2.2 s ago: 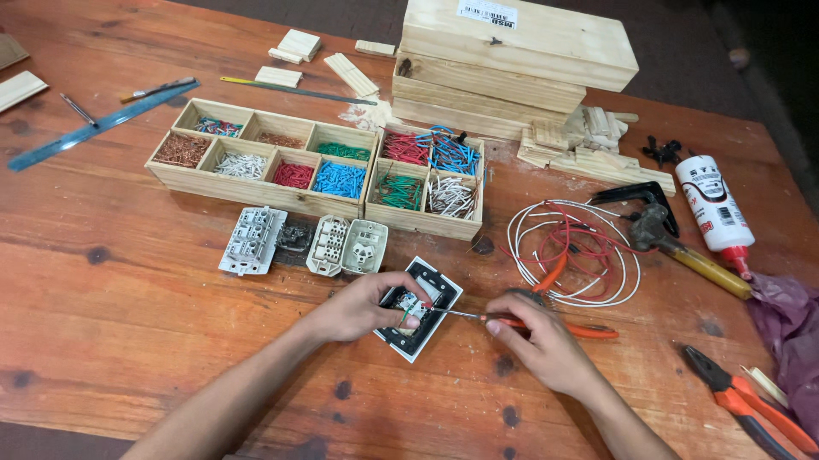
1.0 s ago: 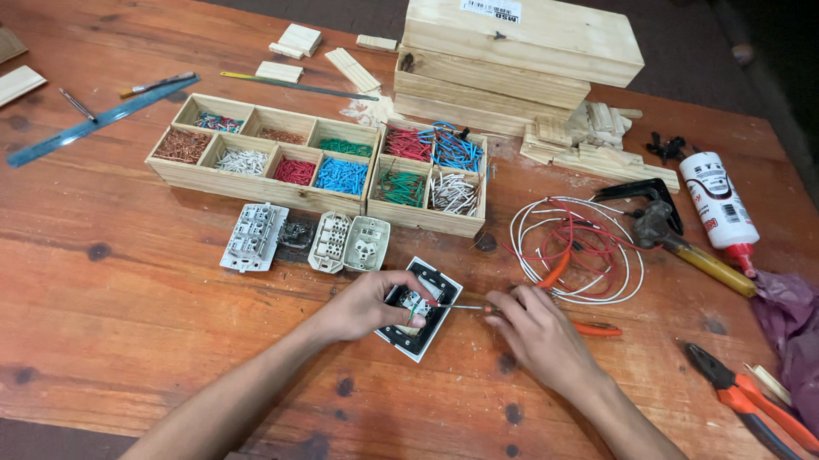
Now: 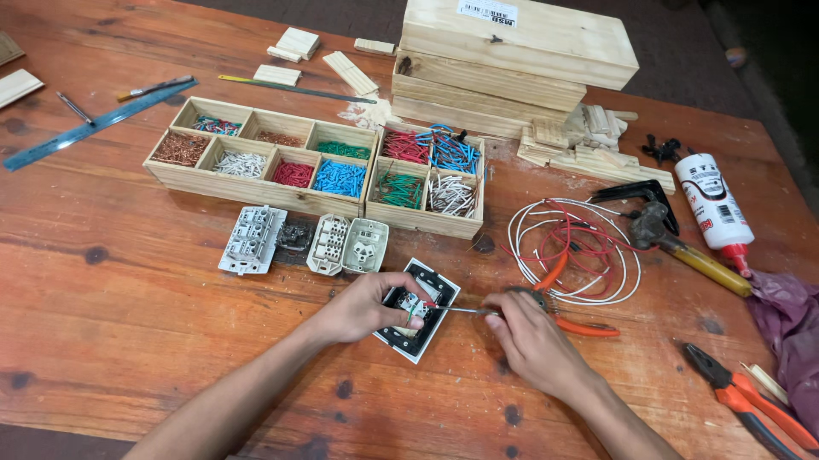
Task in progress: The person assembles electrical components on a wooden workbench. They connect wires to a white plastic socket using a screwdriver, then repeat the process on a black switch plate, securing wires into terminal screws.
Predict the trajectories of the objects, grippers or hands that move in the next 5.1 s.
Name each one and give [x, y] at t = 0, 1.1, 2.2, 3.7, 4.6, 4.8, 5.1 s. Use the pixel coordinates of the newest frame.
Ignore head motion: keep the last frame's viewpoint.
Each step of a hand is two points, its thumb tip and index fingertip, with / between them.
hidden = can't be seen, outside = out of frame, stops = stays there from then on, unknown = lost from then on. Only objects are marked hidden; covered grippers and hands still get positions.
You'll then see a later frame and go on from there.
short green wire piece: [409, 316] [412, 320] [412, 320] [412, 319] [425, 314] stops
left hand: [425, 327]/[428, 307] [425, 330]/[427, 309] [425, 330]/[427, 311] [423, 329]/[427, 309] [435, 318]/[443, 299] stops
right hand: [489, 320]/[487, 308] [497, 315]/[493, 295] [496, 314]/[491, 298] [494, 316]/[491, 299] [467, 320]/[461, 294] [443, 311]/[441, 297] [436, 304]/[435, 297]

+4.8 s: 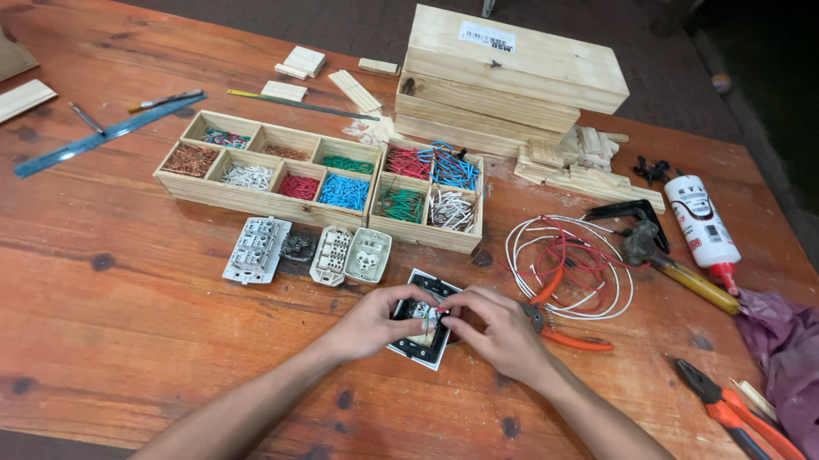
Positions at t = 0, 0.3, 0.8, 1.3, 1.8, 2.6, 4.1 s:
black and white switch plate: [424, 319] [420, 318] [423, 317] [423, 313] [420, 312] [422, 308] [443, 344]
orange-handled screwdriver: [485, 333] [482, 330] [478, 324] [478, 324] [478, 324] [489, 326] [485, 310]
short red wire piece: [440, 309] [438, 309] [455, 284] [439, 192] [419, 168] hidden hidden
short green wire piece: [426, 325] [426, 323] [429, 319] [427, 319] [424, 317] [429, 309] [465, 342]
left hand: [434, 327]/[440, 309] [433, 325]/[437, 309] [432, 322]/[440, 305] [431, 318]/[437, 304] [429, 316]/[434, 303] [427, 317]/[434, 298] [436, 364]/[443, 298]
right hand: [443, 322]/[441, 308] [437, 316]/[435, 308] [451, 287]/[444, 281] [436, 200]/[439, 195] [418, 174]/[419, 170] [490, 335]/[489, 313] [475, 336]/[470, 333]

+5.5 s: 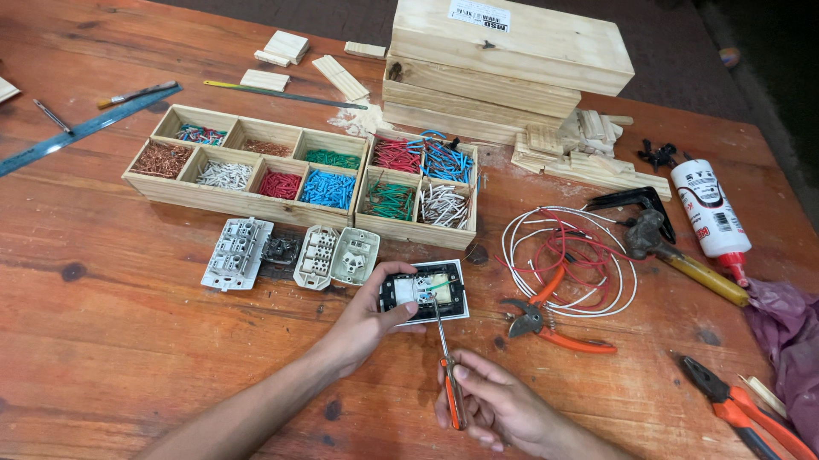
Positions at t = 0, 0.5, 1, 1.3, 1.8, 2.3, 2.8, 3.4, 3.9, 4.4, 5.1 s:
right hand: [455, 371]/[443, 381] [450, 365]/[431, 383] [452, 361]/[437, 379] [449, 365]/[437, 387] [447, 370]/[434, 394] [444, 373]/[449, 388] [450, 371]/[437, 392] [451, 370]/[438, 390] [451, 370]/[432, 388] [453, 363]/[430, 385] [453, 366]/[437, 380]

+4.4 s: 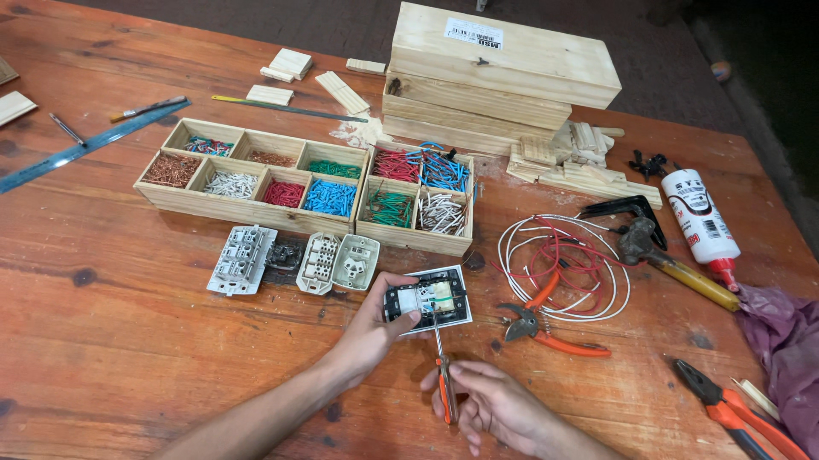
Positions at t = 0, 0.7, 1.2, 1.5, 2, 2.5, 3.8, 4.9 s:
orange-handled screwdriver: [442, 363] [444, 362] [446, 363] [446, 363] [454, 380] [471, 339] stops
short green wire piece: [443, 299] [442, 297] [444, 299] [445, 297] [436, 286] [438, 289] [422, 228] hidden
left hand: [421, 315]/[417, 288] [420, 312]/[415, 286] [422, 314]/[418, 286] [423, 314]/[419, 284] [415, 301]/[410, 272] [414, 305]/[416, 275] [409, 303]/[413, 274] [408, 311]/[416, 283]
right hand: [450, 366]/[428, 388] [450, 369]/[435, 383] [452, 365]/[428, 383] [444, 372]/[444, 389] [452, 393]/[464, 394] [472, 349]/[480, 333] [422, 239]/[425, 222] [432, 239]/[425, 234]

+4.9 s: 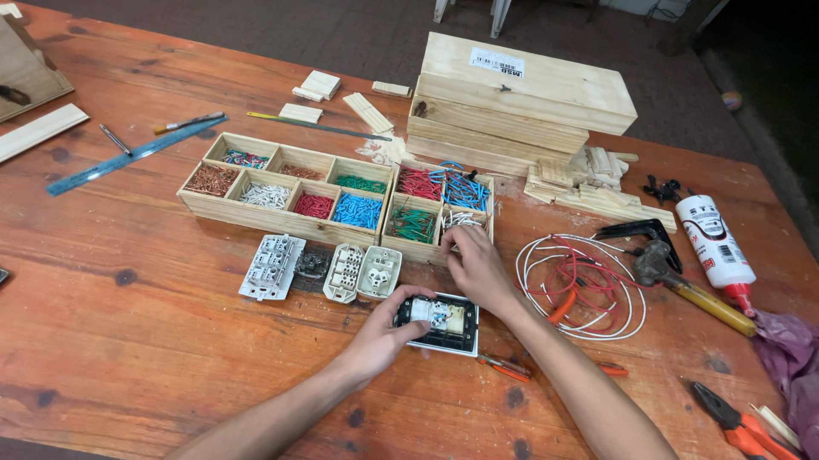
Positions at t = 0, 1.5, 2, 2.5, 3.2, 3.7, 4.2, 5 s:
black and white switch plate: [438, 321] [359, 304] [315, 285] [319, 294] [351, 316] [439, 342] [454, 325] [471, 341]
orange-handled screwdriver: [494, 363] [494, 363] [494, 363] [494, 363] [494, 363] [494, 363] [493, 354] [525, 331]
four-compartment wooden wire box: [440, 211] [437, 235] stops
long wooden wire organizer tray: [288, 190] [288, 190] [287, 191] [287, 200] [277, 217] stops
left hand: [429, 326]/[437, 300] [348, 307]/[358, 272] [301, 291]/[314, 257] [301, 296]/[314, 261] [335, 318]/[347, 284] [430, 347]/[439, 317] [448, 333]/[451, 295] [458, 328]/[464, 316]
right hand: [451, 257]/[445, 253] [398, 264]/[394, 249] [361, 240]/[359, 226] [368, 247]/[355, 235] [410, 287]/[397, 276] [503, 355]/[491, 343] [500, 374]/[501, 350] [510, 352]/[523, 355]

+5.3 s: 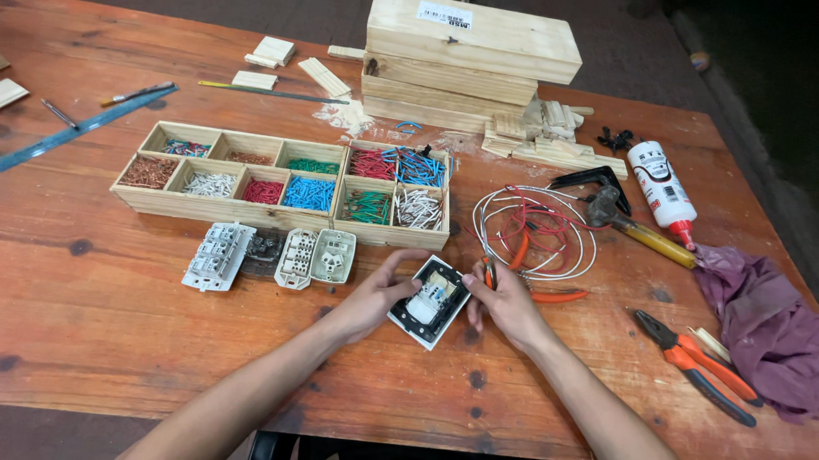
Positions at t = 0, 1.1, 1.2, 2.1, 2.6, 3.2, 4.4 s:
black and white switch plate: [430, 302] [407, 283] stops
orange-handled screwdriver: [489, 273] [467, 326] [468, 322] [471, 312] [474, 311] [469, 308] [469, 304]
left hand: [423, 283]/[427, 259] [400, 265]/[404, 256] stops
right hand: [465, 280]/[477, 283] [470, 321]/[466, 343] [472, 317]/[466, 341] [463, 315]/[469, 307] [465, 318]/[471, 300] [473, 313]/[472, 310] [468, 314]/[470, 297]

